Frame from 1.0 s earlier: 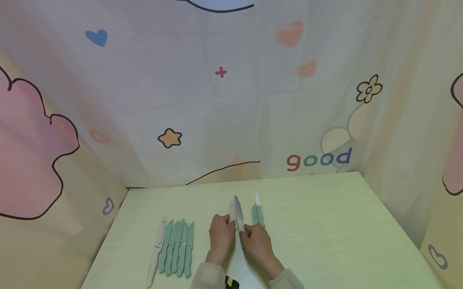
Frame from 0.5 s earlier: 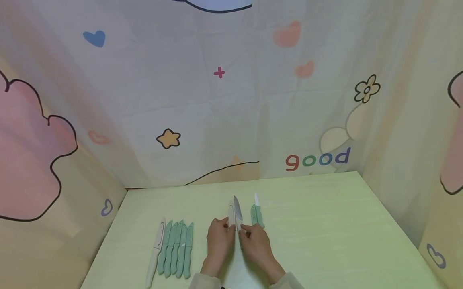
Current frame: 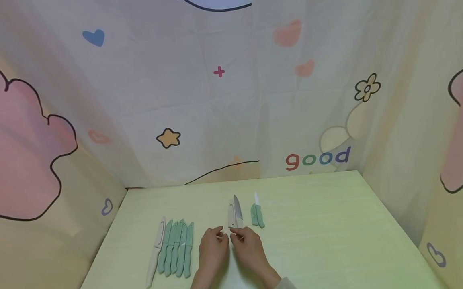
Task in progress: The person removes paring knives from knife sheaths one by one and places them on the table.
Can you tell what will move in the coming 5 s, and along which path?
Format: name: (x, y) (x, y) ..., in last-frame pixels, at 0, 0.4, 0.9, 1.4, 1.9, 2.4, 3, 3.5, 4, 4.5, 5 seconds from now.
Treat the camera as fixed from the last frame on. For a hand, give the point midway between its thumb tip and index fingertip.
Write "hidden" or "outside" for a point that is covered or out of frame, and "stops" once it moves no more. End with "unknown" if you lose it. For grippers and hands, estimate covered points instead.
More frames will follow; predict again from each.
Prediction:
green paring knife with white blade: (188, 250) (188, 250) (189, 249) (190, 248) (190, 248) (191, 249) (194, 250) (195, 250) (200, 250) (207, 249) (214, 251)
green knife sheath: (190, 234) (190, 234) (190, 234) (190, 234) (190, 234) (192, 234) (195, 234) (194, 235) (196, 233) (204, 232) (211, 232)
left hand: (226, 225) (217, 230) (203, 235) (197, 241) (197, 242) (196, 241) (197, 239) (197, 241) (199, 240) (209, 240) (216, 240)
right hand: (233, 227) (223, 233) (215, 237) (207, 241) (199, 242) (200, 243) (203, 240) (206, 240) (210, 239) (214, 240) (217, 241)

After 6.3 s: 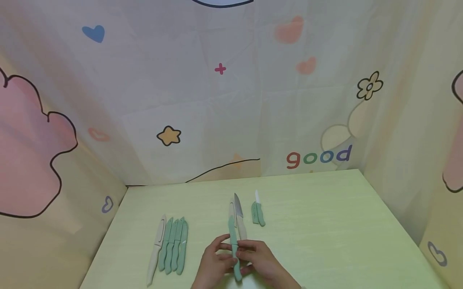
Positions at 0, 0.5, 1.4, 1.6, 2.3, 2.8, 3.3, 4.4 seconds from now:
green paring knife with white blade: (235, 250) (243, 249) (249, 247) (250, 247) (252, 249) (255, 252) stops
green knife sheath: (233, 230) (241, 229) (248, 228) (248, 228) (251, 228) (254, 232) stops
left hand: (236, 239) (243, 241) (250, 240) (251, 239) (253, 239) (252, 229) (254, 225) (254, 225)
right hand: (236, 241) (243, 240) (249, 238) (249, 238) (251, 239) (255, 244) (255, 247) (253, 251)

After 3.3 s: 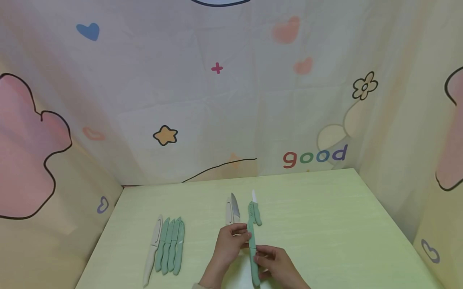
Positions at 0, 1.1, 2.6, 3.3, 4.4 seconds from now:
right hand: (252, 247) (250, 251) (250, 257) stops

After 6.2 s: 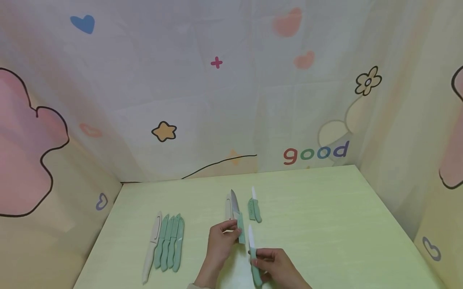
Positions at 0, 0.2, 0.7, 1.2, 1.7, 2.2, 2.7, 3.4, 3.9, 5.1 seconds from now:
green paring knife with white blade: (253, 253) (253, 251) (254, 247) (255, 243) (256, 242) (257, 241) (258, 243) stops
green knife sheath: (241, 228) (243, 231) (247, 236) (249, 239) (249, 242) (251, 245) (252, 248) (253, 249) stops
left hand: (242, 221) (243, 223) (247, 227) (248, 229) (250, 233) (252, 235) (253, 237) (252, 240) stops
right hand: (250, 250) (250, 249) (251, 243) (253, 238) (254, 237) (256, 237) (256, 241) (257, 243) stops

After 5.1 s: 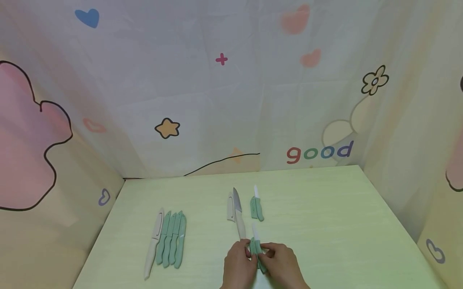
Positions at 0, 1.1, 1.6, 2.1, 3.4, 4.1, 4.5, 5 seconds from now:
left hand: (253, 242) (253, 246) (253, 246) (250, 245) (231, 245) (214, 242) (207, 239) (198, 237)
right hand: (258, 243) (259, 244) (259, 245) (261, 243) (236, 244) (224, 244) (217, 242) (206, 241)

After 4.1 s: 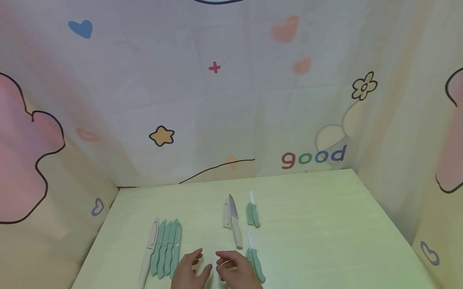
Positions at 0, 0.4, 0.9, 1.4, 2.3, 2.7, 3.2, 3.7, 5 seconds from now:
green paring knife in green sheath: (176, 246) (176, 246) (176, 246) (176, 246) (182, 247) (183, 249) (183, 248) (185, 248) (196, 249)
left hand: (210, 249) (202, 247) (193, 245) (191, 247) (190, 249) (187, 250) (187, 250) (189, 250) (199, 248)
right hand: (219, 252) (212, 250) (202, 249) (197, 246) (191, 249) (192, 252) (195, 253) (197, 252) (205, 247)

